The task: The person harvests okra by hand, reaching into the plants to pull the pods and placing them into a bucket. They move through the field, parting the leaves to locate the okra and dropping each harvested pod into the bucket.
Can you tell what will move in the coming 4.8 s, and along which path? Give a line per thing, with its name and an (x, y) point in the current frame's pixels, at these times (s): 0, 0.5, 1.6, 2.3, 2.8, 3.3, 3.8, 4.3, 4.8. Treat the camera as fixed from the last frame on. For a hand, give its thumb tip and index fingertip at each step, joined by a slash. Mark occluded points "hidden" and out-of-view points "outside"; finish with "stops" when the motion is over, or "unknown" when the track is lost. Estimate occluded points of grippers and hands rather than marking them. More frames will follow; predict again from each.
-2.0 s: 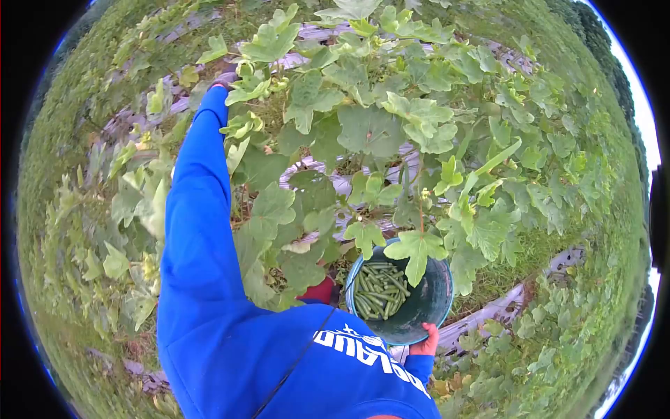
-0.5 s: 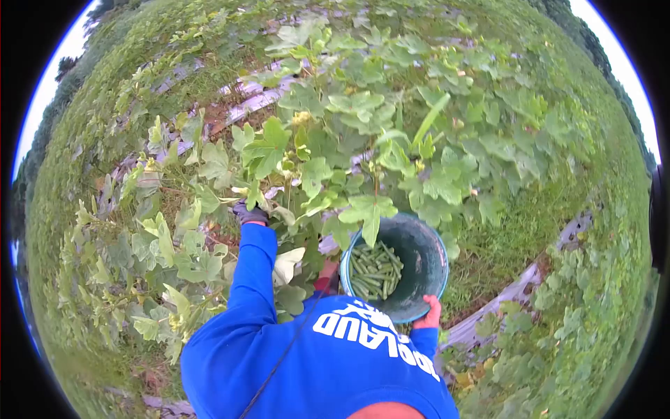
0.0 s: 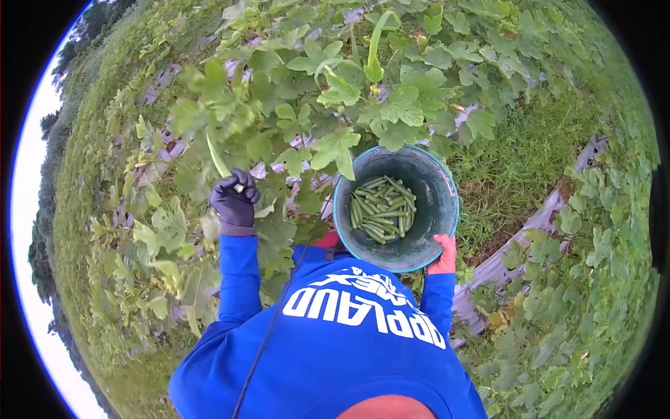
teal plastic bucket: (396, 208) (388, 209) (422, 236) (408, 198) (413, 168) (421, 163) (441, 164) (477, 168) (501, 161)
left hand: (233, 181)/(243, 182) (278, 131)/(288, 136) (325, 177)/(330, 171) (255, 60)/(267, 65) (224, 42)/(230, 44) (271, 34)/(272, 37) (290, 84)/(288, 87) (276, 97)/(276, 98) (513, 89)/(502, 93)
right hand: (440, 238)/(442, 224) (436, 233)/(439, 220) (456, 272)/(458, 262) (452, 221)/(453, 211) (452, 190)/(450, 190) (456, 183)/(458, 181) (484, 190)/(482, 185) (514, 202)/(511, 194) (539, 187)/(536, 180)

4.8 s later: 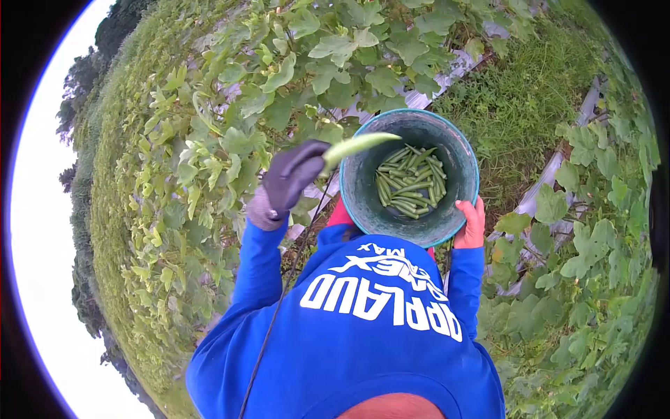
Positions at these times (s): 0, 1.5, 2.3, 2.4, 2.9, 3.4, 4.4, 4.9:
teal plastic bucket: (409, 179) (473, 72) (509, 78) (509, 80) (510, 75) (499, 81) (518, 72) (517, 74)
left hand: (314, 157)/(325, 151) (380, 27)/(377, 28) (355, 50)/(344, 47) (352, 35)/(344, 46) (334, 50)/(334, 61) (336, 102)/(340, 100) (353, 128)/(357, 124) (366, 120)/(370, 115)
right hand: (462, 204)/(467, 188) (514, 78)/(512, 77) (544, 83)/(538, 82) (544, 86)/(538, 85) (541, 82)/(532, 84) (536, 83)/(527, 83) (553, 83)/(547, 80) (552, 84)/(549, 83)

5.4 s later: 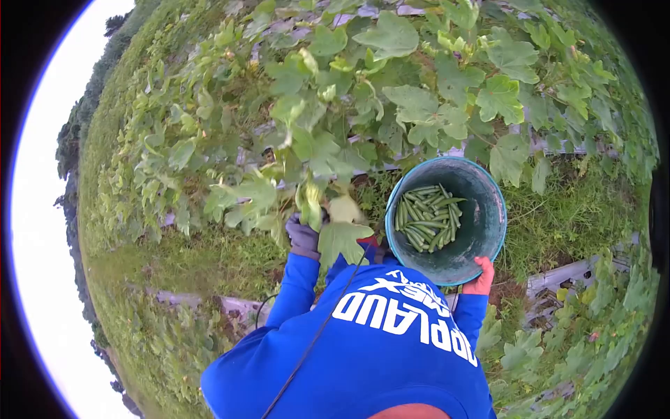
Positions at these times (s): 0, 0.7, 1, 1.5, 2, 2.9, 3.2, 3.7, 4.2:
teal plastic bucket: (446, 221) (475, 232) (504, 238) (561, 206) (572, 186) (592, 203) (599, 209) (600, 193) (600, 171)
green okra pod: hidden hidden hidden hidden hidden hidden (570, 130) (642, 193) hidden
left hand: (299, 214)/(308, 213) (487, 239)/(486, 229) (532, 216)/(529, 212) (515, 4)/(517, 14) outside (529, 86)/(527, 95) (568, 136)/(564, 145) (639, 167)/(633, 159) outside
right hand: (479, 259)/(482, 246) (496, 274)/(502, 262) (519, 284)/(523, 274) (575, 245)/(574, 240) (592, 221)/(589, 216) (607, 231)/(605, 224) (613, 240)/(611, 234) (617, 219)/(615, 209) (619, 198)/(616, 192)

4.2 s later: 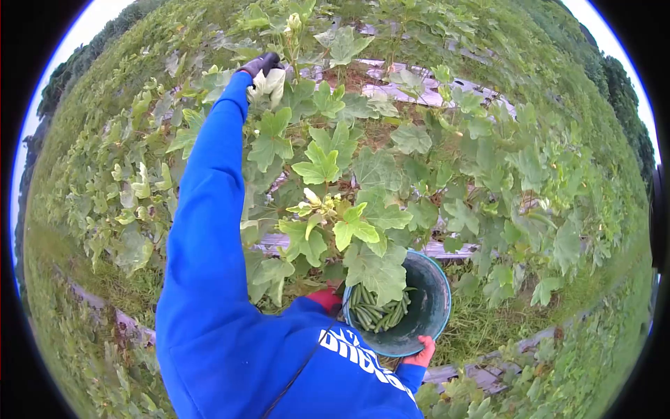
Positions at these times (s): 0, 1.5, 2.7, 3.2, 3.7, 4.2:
teal plastic bucket: (397, 302) (419, 299) (416, 308) (415, 291) (403, 291) (402, 297)
left hand: (276, 61)/(276, 61) (324, 184)/(318, 179) (321, 202)/(315, 189) (318, 240)/(315, 226) (320, 234)/(313, 231) (285, 264)/(285, 265)
right hand: (423, 339)/(425, 329) (451, 328)/(446, 315) (451, 334)/(447, 321) (446, 319)/(440, 308) (438, 316)/(432, 305) (437, 322)/(432, 310)

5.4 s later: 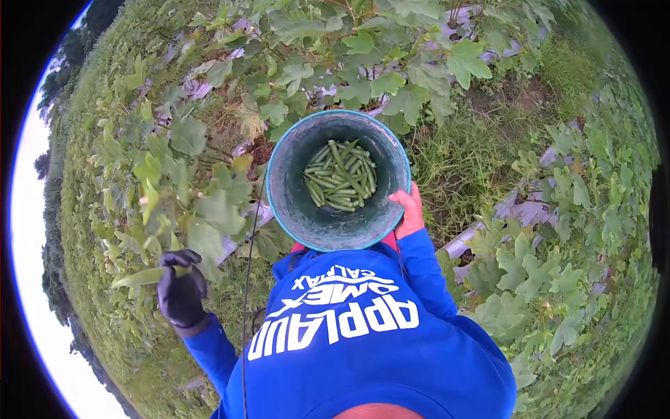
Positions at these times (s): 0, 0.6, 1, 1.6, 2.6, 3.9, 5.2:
teal plastic bucket: (338, 180) (404, 163) (461, 133) (479, 87) (518, 74) (503, 57) (500, 52)
left hand: (166, 269)/(188, 262) (354, 99)/(359, 101) (365, 6)/(347, 7) (307, 8)/(312, 12) (409, 87)/(412, 85) outside (434, 1)/(428, 2)
right hand: (396, 196)/(398, 179) (453, 192)/(457, 179) (498, 168)/(499, 161) (519, 108)/(519, 109) (547, 85)/(546, 85) (535, 69)/(532, 69) (528, 57)/(523, 57)

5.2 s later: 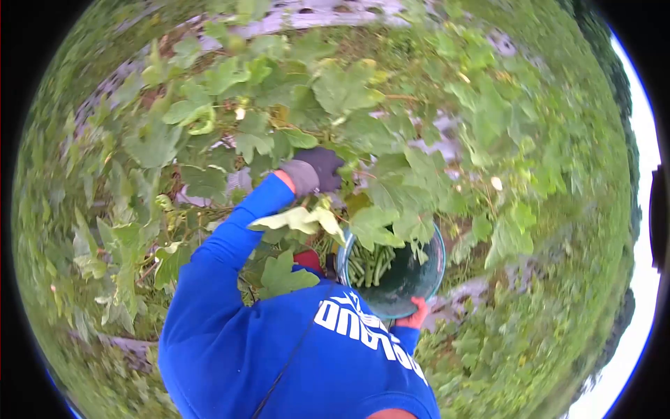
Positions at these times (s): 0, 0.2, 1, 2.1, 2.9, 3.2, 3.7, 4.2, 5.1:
teal plastic bucket: (392, 267) (386, 264) (401, 276) (387, 264) (352, 244) (353, 239) (349, 241) (346, 253) (373, 250)
left hand: (339, 180)/(336, 169) (330, 177)/(326, 177) (415, 134)/(414, 136) (362, 240)/(364, 252) (176, 226)/(167, 223) (155, 229)/(151, 225) (220, 233)/(212, 229) (240, 280)/(247, 290) (359, 278)/(359, 263)
right hand: (414, 300)/(415, 287) (411, 299)/(412, 289) (421, 311)/(424, 305) (418, 291)/(413, 280) (399, 264)/(394, 248) (396, 264)/(391, 247) (393, 264)/(387, 249) (393, 273)/(386, 257) (414, 274)/(409, 259)

